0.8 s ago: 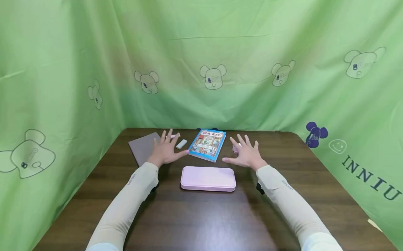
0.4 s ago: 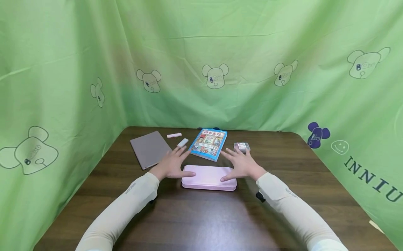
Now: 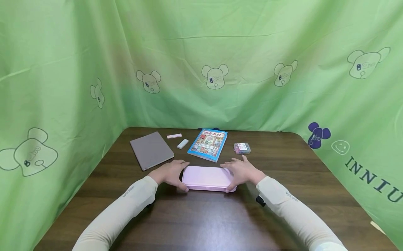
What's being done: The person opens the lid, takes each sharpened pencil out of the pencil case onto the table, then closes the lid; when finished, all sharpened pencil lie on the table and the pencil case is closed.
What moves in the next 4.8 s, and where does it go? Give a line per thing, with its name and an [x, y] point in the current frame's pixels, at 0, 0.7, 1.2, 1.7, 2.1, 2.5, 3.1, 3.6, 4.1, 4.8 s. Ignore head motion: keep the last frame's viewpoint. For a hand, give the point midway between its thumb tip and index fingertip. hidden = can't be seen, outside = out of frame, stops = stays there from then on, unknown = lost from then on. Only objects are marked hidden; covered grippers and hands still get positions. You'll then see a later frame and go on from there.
pink pencil case: [209, 178] [209, 179] [209, 179] [210, 176] [211, 173] [210, 170] stops
right hand: [226, 180] [226, 180] [229, 178] [234, 167] [234, 155] [230, 150] [235, 154] [231, 177] [227, 178] [235, 171]

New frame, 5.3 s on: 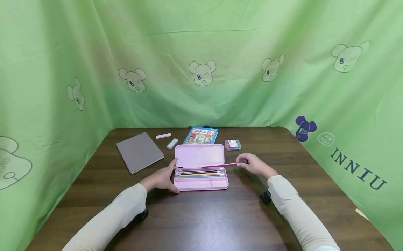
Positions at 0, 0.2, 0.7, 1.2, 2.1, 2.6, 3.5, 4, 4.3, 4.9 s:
red pencil: [220, 165] [226, 166] [241, 166] [245, 166] [262, 166] stops
right hand: [241, 166] [247, 167] [263, 168] [268, 168] [266, 164] [255, 162] [233, 163] [224, 170] [223, 172] [222, 173]

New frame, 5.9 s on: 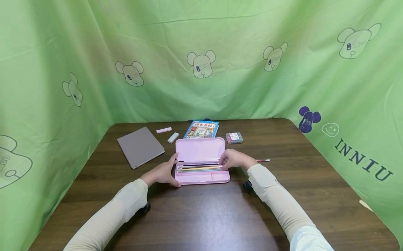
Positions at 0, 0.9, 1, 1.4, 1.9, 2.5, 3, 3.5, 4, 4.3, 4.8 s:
yellow pencil: [202, 167] [208, 163] [210, 162] [217, 160] [235, 158] [250, 160] [248, 161] stops
right hand: [224, 169] [229, 165] [231, 164] [239, 163] [259, 163] [275, 166] [275, 166] [274, 163] [266, 163] [257, 163] [243, 161]

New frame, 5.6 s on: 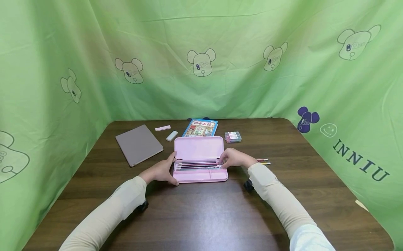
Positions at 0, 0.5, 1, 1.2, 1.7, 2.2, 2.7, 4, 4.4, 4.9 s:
teal blue pencil: [201, 168] [201, 167] [203, 165] [205, 163] [215, 160] [228, 159] [242, 161] [245, 168] [247, 173] [247, 173]
right hand: [224, 168] [223, 168] [224, 164] [227, 162] [237, 160] [249, 160] [264, 163] [270, 166] [264, 163] [251, 162]

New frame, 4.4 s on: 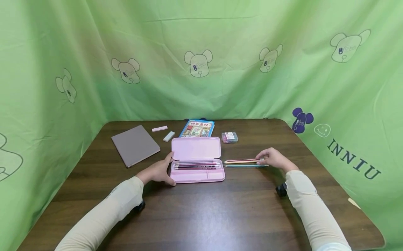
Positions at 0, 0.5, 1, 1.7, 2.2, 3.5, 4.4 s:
black patterned pencil: [198, 167] [198, 167] [198, 167] [198, 167] [199, 165] [229, 159] [245, 162]
right hand: [261, 163] [248, 162] [233, 161] [219, 168] [219, 168] [250, 160] [270, 167]

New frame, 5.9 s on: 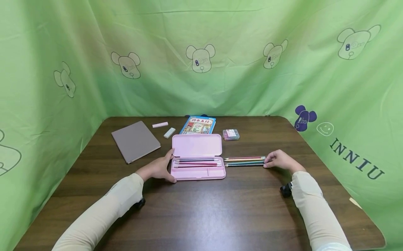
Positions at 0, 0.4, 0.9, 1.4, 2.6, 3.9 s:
red pencil: [198, 165] [198, 165] [198, 165] [198, 165] [198, 163] [222, 159]
right hand: [269, 166] [264, 163] [248, 160] [232, 160] [219, 167] [242, 162]

